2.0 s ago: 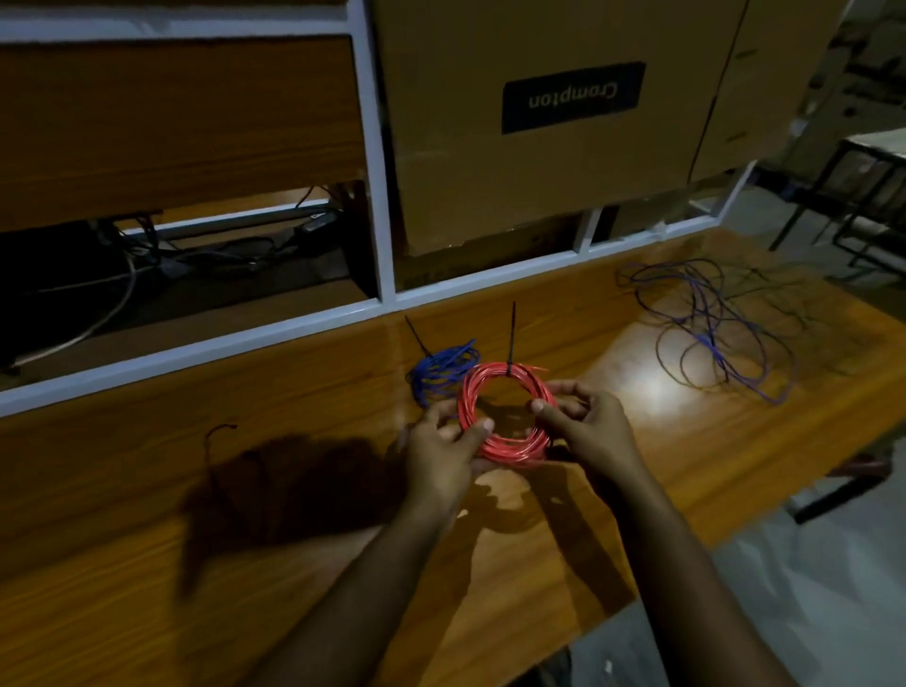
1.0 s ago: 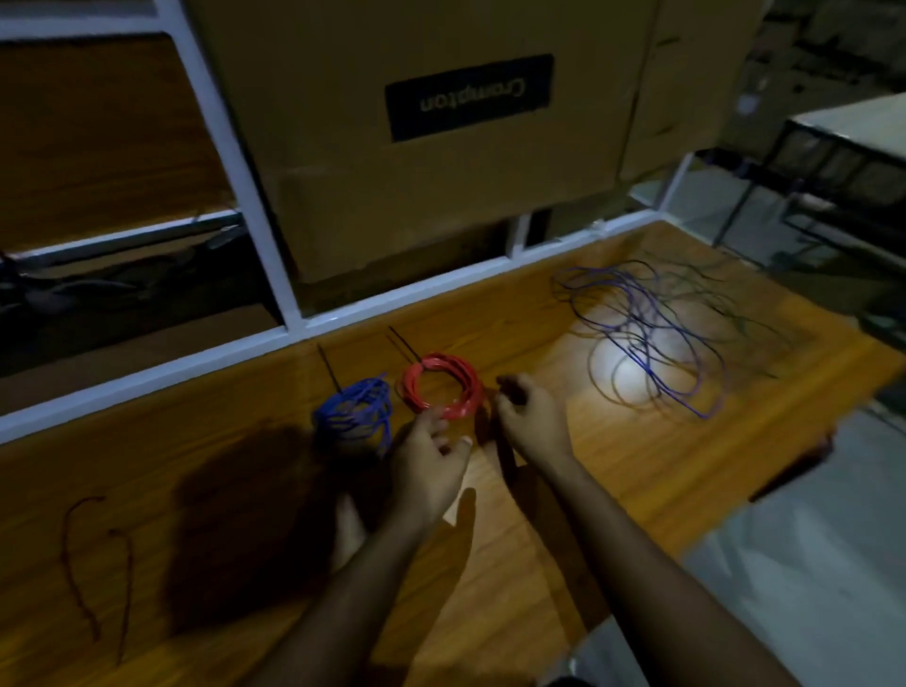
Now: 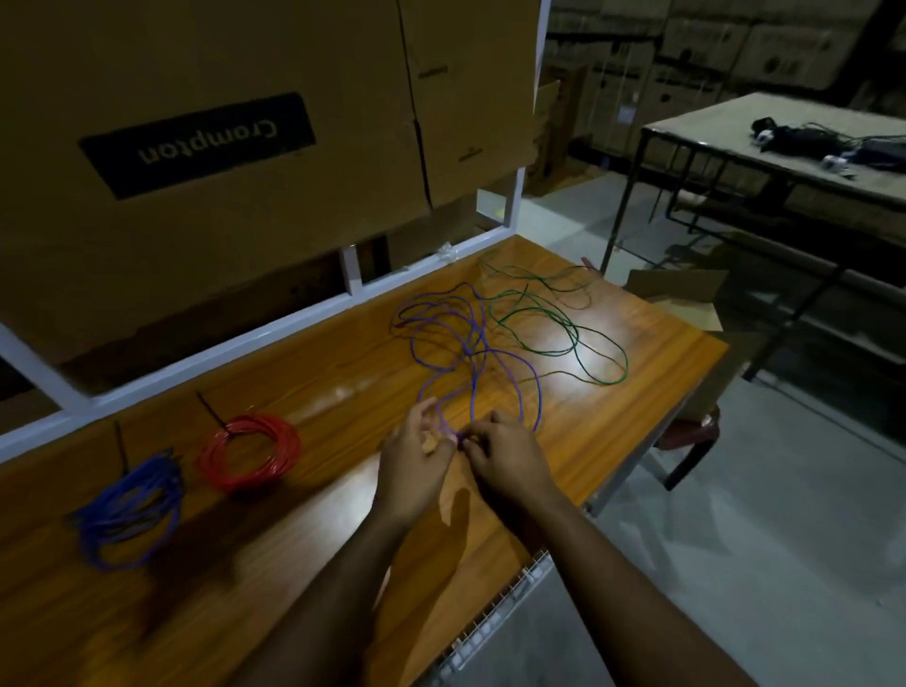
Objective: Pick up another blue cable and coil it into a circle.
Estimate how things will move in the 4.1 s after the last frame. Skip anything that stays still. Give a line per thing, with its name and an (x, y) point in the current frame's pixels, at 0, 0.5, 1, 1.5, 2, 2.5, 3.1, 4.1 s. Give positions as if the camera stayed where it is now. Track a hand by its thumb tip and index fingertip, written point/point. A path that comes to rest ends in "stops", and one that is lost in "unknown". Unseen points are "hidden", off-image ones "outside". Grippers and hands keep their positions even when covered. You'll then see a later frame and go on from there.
long blue cable: (467, 357) (452, 399) (421, 376) (426, 422) (387, 437) (384, 430) (454, 462) outside
left hand: (453, 435)/(437, 401) (404, 477)/(411, 453) (415, 433)/(421, 437) (375, 431)/(369, 419) (379, 462)/(361, 460) (316, 460)/(285, 419) (395, 492)/(412, 480) outside
right hand: (466, 442)/(461, 435) (508, 412)/(518, 391) (430, 457)/(419, 451) (515, 427)/(505, 439) (440, 405)/(434, 388) (454, 408)/(444, 406) (519, 324)/(510, 313) outside/(519, 663)

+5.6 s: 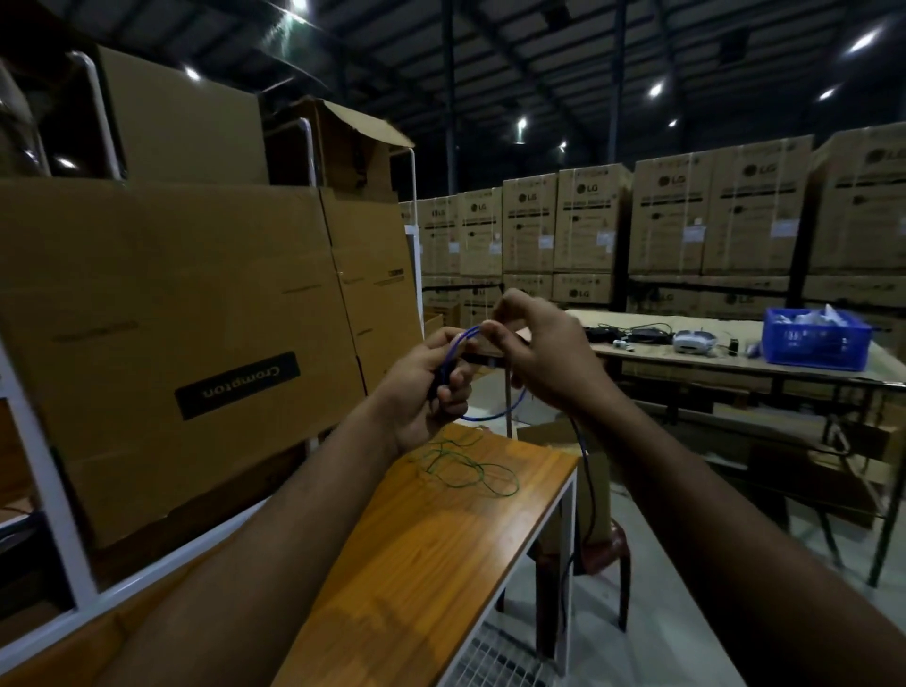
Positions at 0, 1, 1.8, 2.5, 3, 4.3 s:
long blue cable: (481, 375) (436, 332) (441, 332) (451, 360) (446, 357) (387, 308)
left hand: (461, 342)/(475, 347) (378, 300)/(381, 314) (405, 305)/(417, 325) (422, 306)/(432, 334) (405, 298)/(411, 334) (341, 268)/(354, 295)
right hand: (484, 322)/(496, 327) (481, 429)/(478, 437) (443, 386)/(421, 388) (486, 295)/(480, 322) (494, 320)/(479, 348) (476, 477)/(448, 450)

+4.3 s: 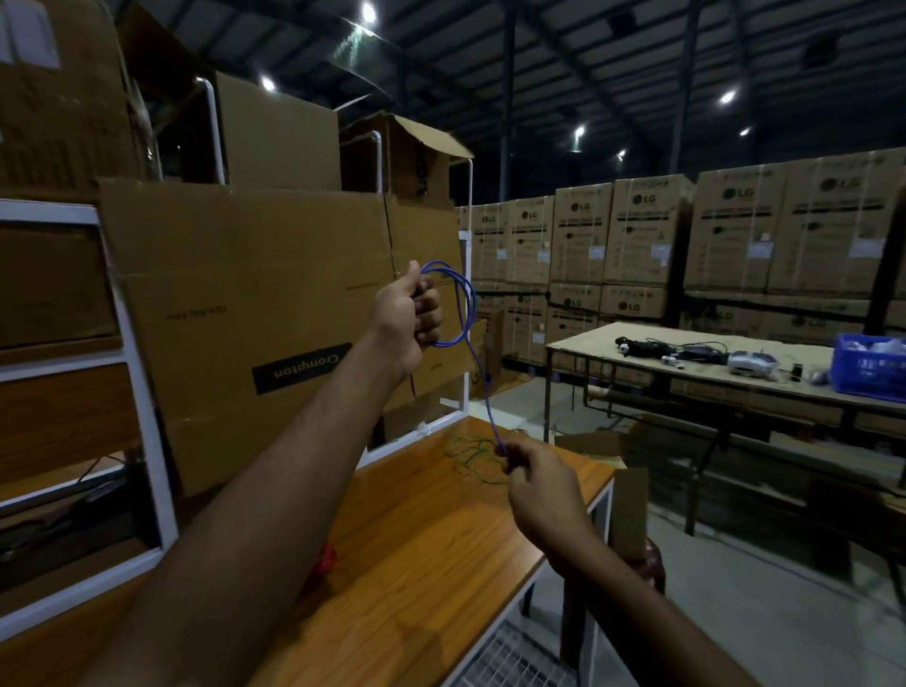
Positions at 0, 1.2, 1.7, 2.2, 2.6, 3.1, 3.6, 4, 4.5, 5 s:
long blue cable: (449, 305) (487, 407) (462, 377) (481, 429) (494, 434) (486, 450) (463, 383) (450, 385) (467, 393) (476, 439)
left hand: (411, 268)/(422, 292) (456, 355)/(466, 385) (430, 334)/(438, 358) (457, 365)/(471, 389) (470, 373)/(478, 397) (479, 379)/(479, 411) (432, 343)/(433, 366) (413, 355)/(421, 376) (434, 358)/(440, 382) (457, 384)/(468, 408)
right hand: (517, 462)/(493, 436) (517, 374)/(500, 393) (501, 512)/(496, 508) (476, 406)/(476, 386) (478, 373)/(485, 365) (495, 379)/(499, 425) (518, 507)/(507, 539) (567, 457)/(539, 449) (481, 511)/(487, 516) (468, 404)/(467, 390)

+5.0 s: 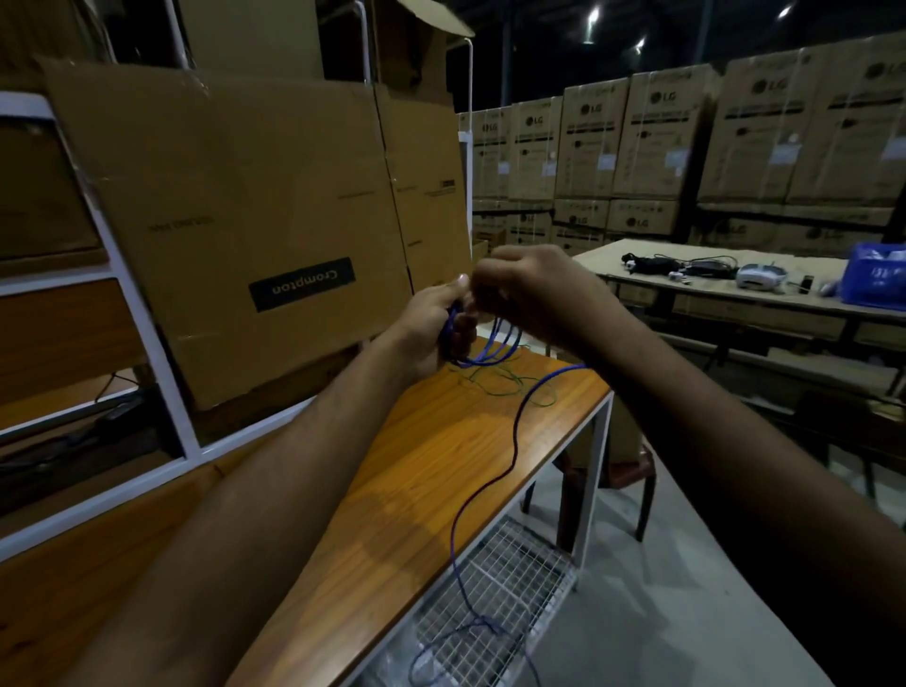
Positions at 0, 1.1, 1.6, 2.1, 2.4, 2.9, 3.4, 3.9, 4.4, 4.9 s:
long blue cable: (484, 337) (458, 308) (473, 332) (475, 332) (451, 301) (449, 296) (452, 301) (452, 291) (464, 305) (471, 323)
left hand: (463, 283)/(475, 306) (420, 267)/(421, 292) (454, 277)/(466, 306) (455, 271)/(446, 305) (416, 257)/(412, 284) (404, 256)/(412, 283) (421, 266)/(422, 288) (416, 251)/(424, 276) (443, 268)/(449, 293) (446, 275)/(445, 301)
right hand: (476, 300)/(474, 285) (506, 417)/(493, 417) (467, 284)/(481, 287) (476, 271)/(472, 311) (503, 379)/(489, 374) (484, 378)/(507, 380) (517, 374)/(497, 359) (519, 376)/(527, 384) (480, 330)/(454, 315) (477, 276)/(501, 285)

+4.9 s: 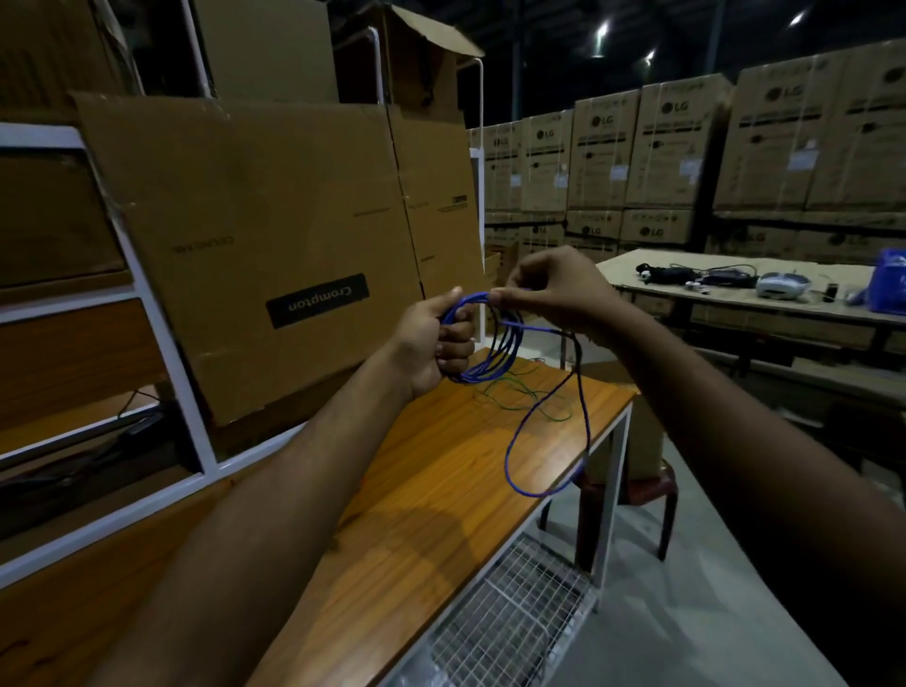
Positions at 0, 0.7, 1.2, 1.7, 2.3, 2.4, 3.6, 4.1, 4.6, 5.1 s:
long blue cable: (484, 340) (492, 358) (482, 344) (478, 352) (473, 333) (451, 309) (451, 320) (450, 326) (465, 379) (458, 370)
left hand: (459, 293)/(457, 319) (474, 308)/(470, 333) (461, 297)/(450, 325) (456, 296)/(454, 327) (441, 287)/(439, 315) (413, 271)/(415, 297) (413, 276)/(418, 305) (414, 284)/(421, 311) (452, 316)/(470, 338) (449, 315)/(437, 346)
right hand: (490, 293)/(514, 302) (528, 288)/(531, 292) (508, 296)/(499, 300) (505, 314)/(491, 345) (509, 313)/(490, 334) (504, 351)/(494, 362) (526, 372)/(519, 373) (514, 394)/(477, 387) (445, 342)/(442, 327) (498, 348)/(484, 295)

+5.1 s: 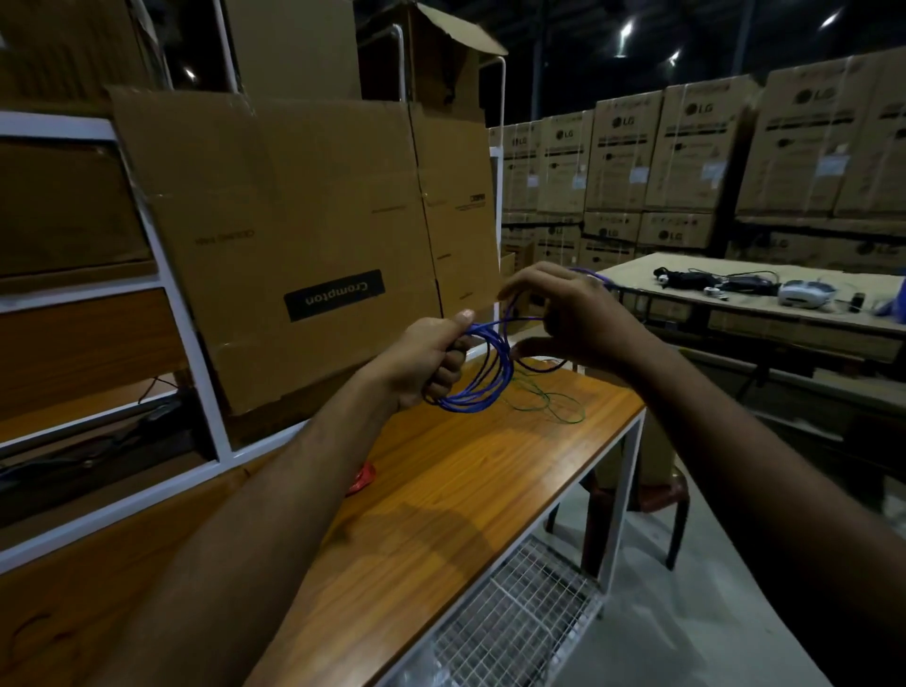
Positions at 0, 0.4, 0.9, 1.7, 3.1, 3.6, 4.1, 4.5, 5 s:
long blue cable: (474, 368) (478, 358) (480, 355) (462, 331) (470, 359) (486, 391) (476, 387) (481, 395) (495, 443)
left hand: (467, 312)/(454, 343) (466, 297)/(454, 332) (465, 308)/(451, 335) (424, 288)/(430, 316) (438, 307)/(474, 337) (466, 322)/(463, 360) (460, 330)/(450, 360) (465, 332)/(466, 368) (473, 386)/(484, 424)
right hand: (514, 347)/(503, 294) (545, 319)/(546, 318) (566, 341)/(574, 370) (519, 410)/(488, 375) (472, 364)/(468, 330) (474, 324)/(475, 337) (498, 343)/(492, 328) (502, 348)/(500, 362) (523, 401)/(510, 433)

